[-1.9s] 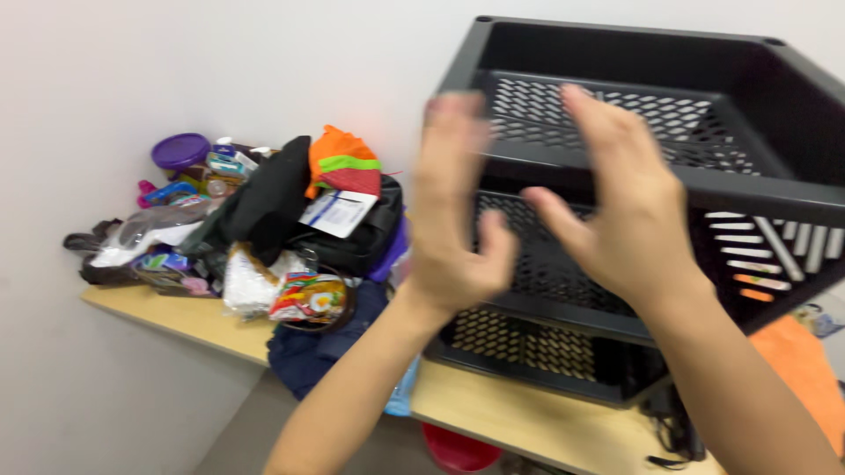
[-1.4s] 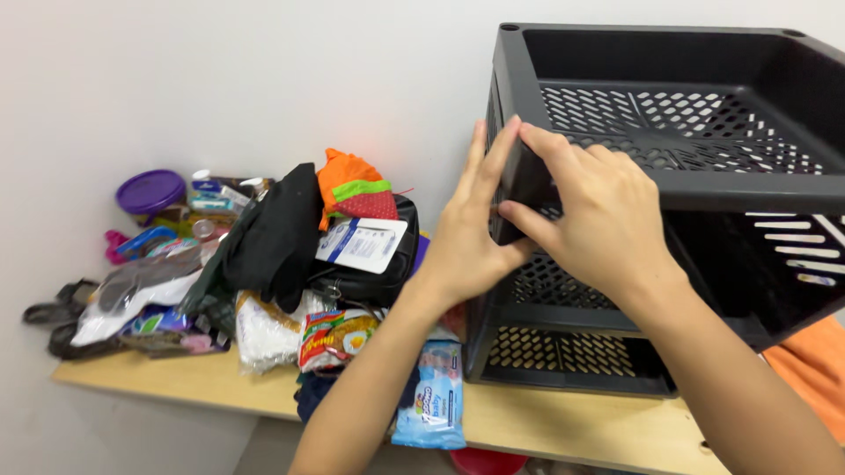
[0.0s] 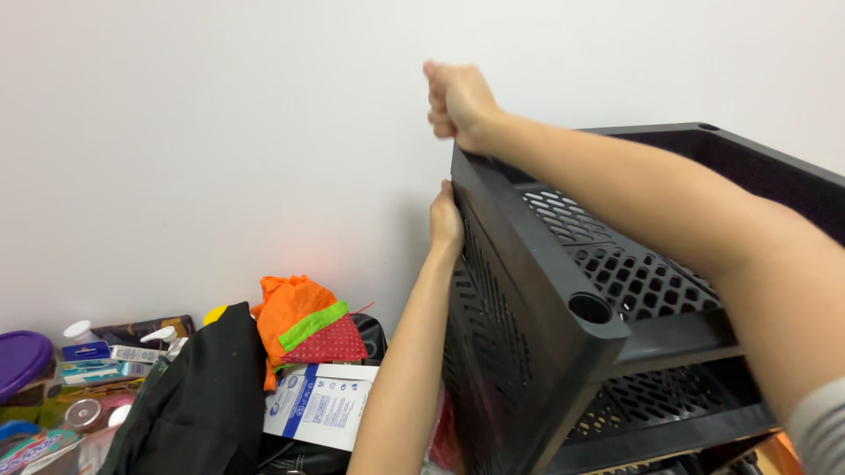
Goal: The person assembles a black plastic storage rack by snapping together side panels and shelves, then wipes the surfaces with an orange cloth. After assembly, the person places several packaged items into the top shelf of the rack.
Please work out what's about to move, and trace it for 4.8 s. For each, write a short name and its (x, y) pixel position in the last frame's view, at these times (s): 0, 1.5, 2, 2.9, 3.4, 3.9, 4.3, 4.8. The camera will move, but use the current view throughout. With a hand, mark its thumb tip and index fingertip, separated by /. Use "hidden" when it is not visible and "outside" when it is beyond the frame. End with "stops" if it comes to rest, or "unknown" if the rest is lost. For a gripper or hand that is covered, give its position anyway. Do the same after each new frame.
left hand: (444, 182)/(464, 187) outside outside outside/(840, 301) outside outside outside (669, 359)/(620, 308)
right hand: (425, 64)/(449, 91) outside/(733, 31) outside/(705, 30) outside outside outside outside (619, 254)/(593, 236)

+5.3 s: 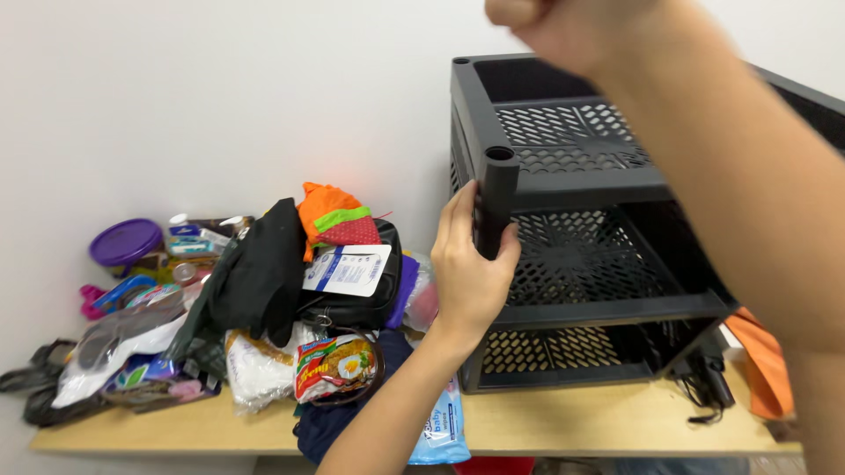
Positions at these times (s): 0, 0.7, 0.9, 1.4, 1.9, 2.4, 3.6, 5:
left hand: (509, 226)/(472, 182) (508, 225)/(462, 158) (506, 215)/(472, 127) (508, 194)/(499, 151) (468, 88)/(465, 96) (472, 103)/(440, 71) (620, 380)/(622, 368) (415, 453)/(453, 415)
right hand: outside (453, 32)/(489, 92) (513, 83)/(513, 84) outside outside (698, 78)/(695, 48) (618, 330)/(614, 326) (460, 472)/(438, 425)

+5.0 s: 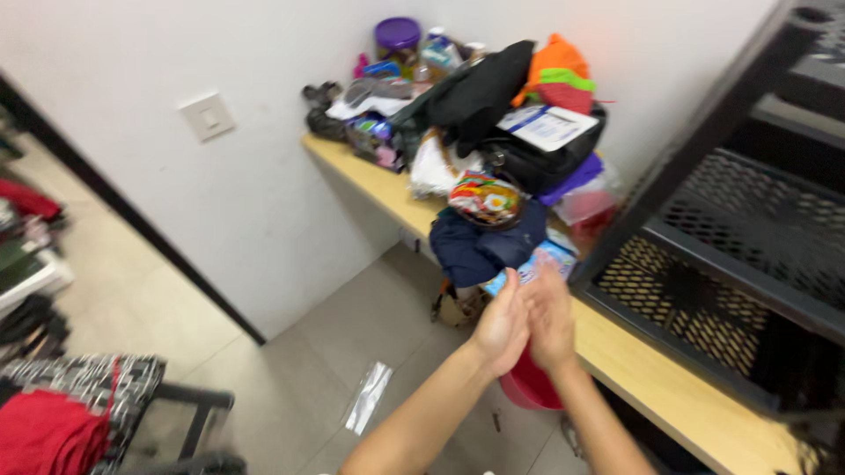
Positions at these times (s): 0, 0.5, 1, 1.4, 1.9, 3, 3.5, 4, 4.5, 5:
dark blue sanitary pad pack: (374, 140) (374, 140) (374, 140) (380, 122) (365, 116) (292, 155) (309, 127) (400, 124) (400, 179) (400, 168)
dark green Softex pack: (412, 125) (412, 125) (412, 125) (412, 125) (412, 125) (412, 125) (412, 125) (412, 125) (430, 117) (407, 97)
clear plastic bag with dark item: (374, 98) (374, 98) (392, 105) (407, 65) (401, 38) (365, 160) (330, 95) stops
left hand: (507, 277)/(551, 280) (405, 224)/(423, 225) (391, 163)/(388, 162) (397, 149)/(378, 152) (388, 146)/(366, 131) (281, 185)/(266, 174) (308, 162)/(293, 149) (392, 151)/(387, 119) (425, 152)/(425, 158) (386, 131)/(396, 145)
right hand: (534, 301)/(541, 266) (449, 213)/(443, 201) (401, 116)/(384, 85) (430, 61)/(423, 48) (425, 47)/(422, 34) (369, 188)/(378, 175) (360, 166)/(376, 141) (422, 170)/(449, 147) (435, 213)/(446, 184) (428, 207)/(445, 169)

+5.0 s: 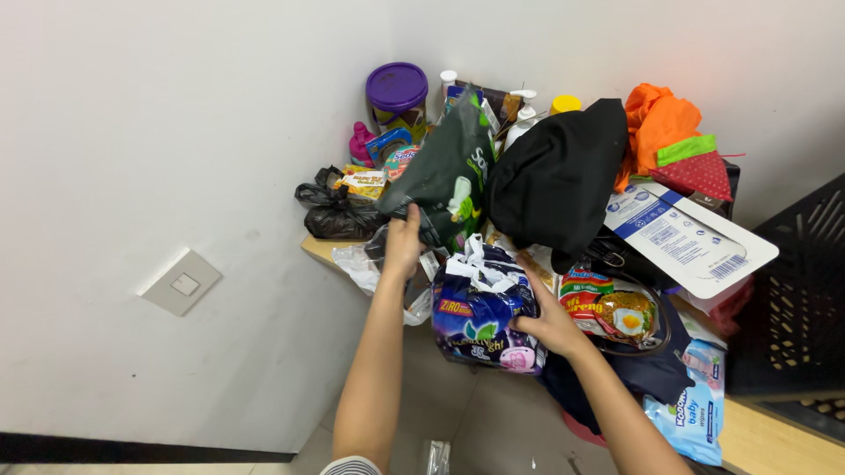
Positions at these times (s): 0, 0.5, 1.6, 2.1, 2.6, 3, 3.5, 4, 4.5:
dark blue sanitary pad pack: (486, 311) (481, 325) (524, 316) (659, 374) (716, 298) (722, 300) (769, 292) outside hidden
dark green Softex pack: (446, 174) (399, 171) (436, 186) (444, 173) (459, 169) (557, 139) (707, 205) outside hidden
left hand: (412, 208)/(425, 218) (347, 219)/(363, 214) (372, 230)/(382, 216) (383, 215)/(401, 213) (389, 222)/(402, 212) (408, 235)/(426, 201) (517, 248)/(538, 225) (730, 229)/(783, 150) outside
right hand: (513, 324)/(517, 260) (509, 349)/(513, 281) (566, 339)/(584, 274) (727, 420)/(719, 383) (748, 333)/(720, 297) (771, 339)/(729, 299) (800, 343)/(819, 312) outside unknown

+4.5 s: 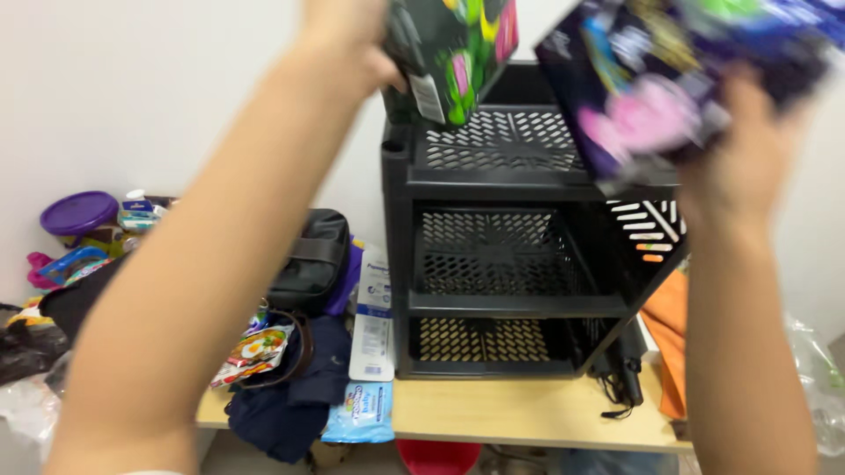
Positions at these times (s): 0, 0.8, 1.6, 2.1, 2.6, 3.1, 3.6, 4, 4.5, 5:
dark blue sanitary pad pack: (680, 79) (531, 63) (540, 65) (533, 59) stops
dark green Softex pack: (449, 53) (451, 67) (458, 70) (457, 89) stops
dark blue sanitary pad pack: (243, 328) (243, 328) (243, 328) (243, 328) (243, 328) (253, 313) (253, 305) (252, 325) (237, 325) (218, 326)
left hand: outside (471, 71)/(431, 36) (455, 126)/(402, 40) (349, 113)/(324, 98) (244, 361)/(213, 336) (253, 336)/(241, 313) (261, 328)/(247, 311) (232, 314)/(240, 310) (198, 297)/(203, 296) (160, 319)/(177, 307)
right hand: (737, 86)/(772, 52) (527, 66)/(581, 33) (521, 118)/(578, 45) (404, 194)/(396, 159) (312, 299)/(347, 281) (244, 398)/(230, 346) (263, 361)/(264, 328) (263, 361)/(265, 324) (266, 372)/(258, 343) (259, 371)/(236, 353)

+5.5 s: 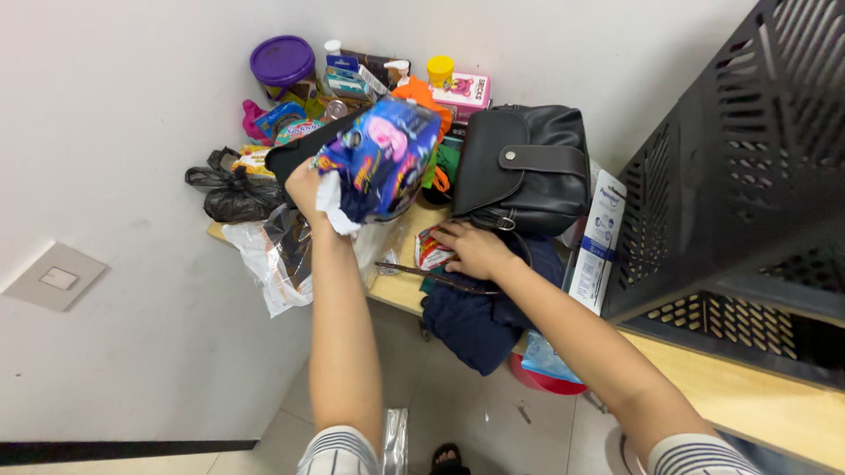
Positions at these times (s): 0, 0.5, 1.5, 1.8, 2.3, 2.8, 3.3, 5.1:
dark blue sanitary pad pack: (379, 158) (562, 136) hidden outside outside outside outside hidden
instant noodle packet: (434, 248) hidden hidden hidden hidden hidden (574, 260) hidden
left hand: (329, 161)/(339, 161) (468, 149)/(477, 121) outside outside outside outside outside outside
right hand: (449, 265)/(434, 233) (505, 212)/(669, 119) unknown

